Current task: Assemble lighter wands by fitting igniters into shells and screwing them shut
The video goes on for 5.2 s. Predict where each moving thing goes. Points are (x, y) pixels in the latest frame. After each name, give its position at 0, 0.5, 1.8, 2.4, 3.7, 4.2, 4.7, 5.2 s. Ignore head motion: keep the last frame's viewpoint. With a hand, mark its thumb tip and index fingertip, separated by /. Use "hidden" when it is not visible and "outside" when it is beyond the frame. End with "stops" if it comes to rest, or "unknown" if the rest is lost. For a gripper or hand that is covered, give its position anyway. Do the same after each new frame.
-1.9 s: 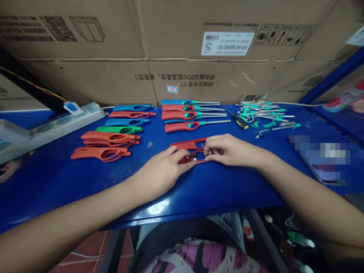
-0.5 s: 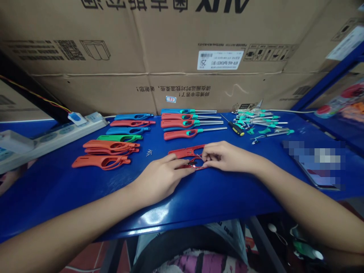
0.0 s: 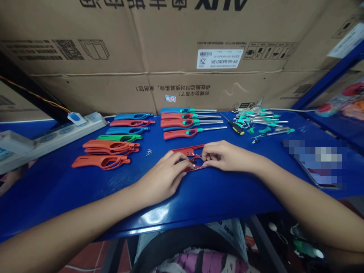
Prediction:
small green trigger piece: hidden hidden hidden (232, 137) (221, 147) (205, 156) (195, 162) (194, 163)
left hand: (186, 172)/(195, 171) (186, 171)/(195, 170) (185, 171)/(194, 167) (183, 171)/(193, 168) (185, 171)/(192, 164) stops
right hand: (204, 165)/(207, 164) (204, 164)/(207, 164) (248, 128)/(250, 125) (224, 143)/(231, 138) (219, 141)/(225, 142) (212, 158)/(212, 158) (202, 164)/(203, 166) (203, 164)/(204, 167)

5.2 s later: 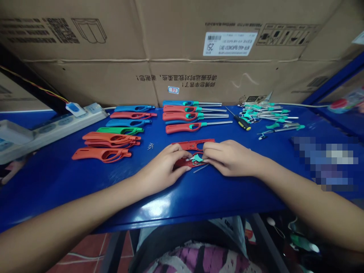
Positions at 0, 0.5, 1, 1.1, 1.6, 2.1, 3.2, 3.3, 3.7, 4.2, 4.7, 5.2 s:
left hand: (191, 166)/(194, 159) (190, 166)/(193, 159) (190, 167)/(200, 156) (190, 168)/(201, 158) (181, 168)/(199, 158) (189, 166)/(192, 162) (186, 166)/(196, 156) (187, 166)/(196, 156) (186, 166)/(196, 156) (187, 165)/(198, 156) (186, 165)/(198, 155) (194, 154)/(195, 132)
right hand: (207, 160)/(207, 162) (207, 161)/(206, 164) (208, 163)/(208, 164) (207, 163)/(208, 164) (230, 119)/(225, 123) (258, 115)/(250, 113) (259, 123)/(255, 110) (260, 124)/(254, 112) (266, 120)/(261, 107) (257, 109)/(252, 105) (251, 109)/(246, 108) (198, 134)/(200, 130)

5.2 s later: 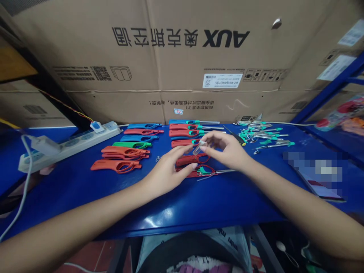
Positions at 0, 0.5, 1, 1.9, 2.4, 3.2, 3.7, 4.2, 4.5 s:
small silvery igniter cartridge: (198, 147) (193, 166) (187, 163) (188, 169) (185, 171) stops
left hand: (197, 165)/(197, 147) (196, 170)/(200, 173) (194, 165)/(189, 165) (194, 172)/(191, 169) (194, 173)/(193, 170) stops
right hand: (200, 149)/(202, 145) (197, 164)/(191, 164) (206, 179)/(203, 177) (199, 171)/(200, 172) (199, 169)/(200, 171) (199, 171)/(200, 172) (197, 171)/(198, 172) (196, 170)/(197, 172) (197, 168)/(199, 169)

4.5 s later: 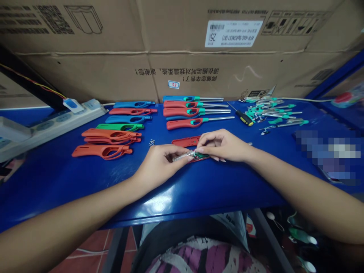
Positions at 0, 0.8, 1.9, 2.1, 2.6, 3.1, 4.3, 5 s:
left hand: (193, 158)/(193, 155) (194, 157)/(194, 156) (188, 163)/(190, 155) (188, 166)/(189, 155) (187, 162)/(188, 161) (187, 161)/(189, 161) (186, 161)/(186, 162) (182, 160)/(185, 160)
right hand: (196, 152)/(199, 153) (194, 150)/(197, 153) (196, 140)/(200, 146) (195, 141)/(199, 146) (200, 157)/(192, 158) (202, 161)/(191, 163) (201, 179)/(194, 166) (210, 143)/(208, 143)

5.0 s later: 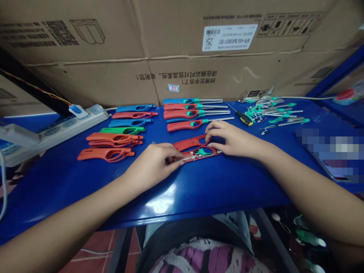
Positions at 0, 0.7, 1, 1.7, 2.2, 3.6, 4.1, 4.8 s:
red lighter shell cover half: (193, 143) (194, 145) (195, 148) stops
left hand: (183, 161)/(186, 161) (183, 151)/(188, 141) (185, 155)/(189, 146) (186, 157)/(189, 148) (185, 156)/(187, 148) (188, 156)/(188, 147) (190, 158)/(190, 148) (190, 159)/(190, 150)
right hand: (210, 144)/(208, 144) (207, 142)/(199, 137) (212, 155)/(201, 144) (218, 151)/(199, 143) (218, 150)/(199, 142) (210, 153)/(201, 142) (209, 155)/(202, 146) (208, 156)/(201, 146)

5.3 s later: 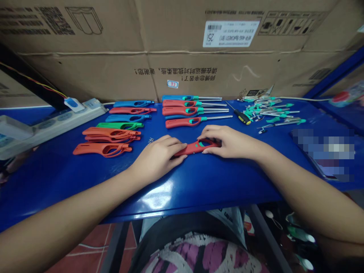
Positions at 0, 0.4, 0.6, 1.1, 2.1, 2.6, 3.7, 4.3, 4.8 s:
red lighter shell cover half: (192, 148) (192, 145) (191, 144) (192, 148) (185, 135) (187, 141) (189, 142) (189, 141) (186, 140)
left hand: (185, 156)/(187, 148) (183, 153)/(186, 145) (184, 153)/(186, 145) (186, 156)/(187, 146) (176, 144)/(182, 135) (186, 157)/(198, 148) (186, 159)/(200, 151) (186, 158)/(199, 150) (179, 146)/(181, 138)
right hand: (204, 152)/(197, 143) (208, 148)/(206, 147) (207, 149)/(208, 148) (206, 152)/(208, 149) (212, 147)/(209, 148) (209, 149)/(206, 151) (209, 150)/(208, 154) (212, 151)/(207, 157) (211, 131)/(206, 130)

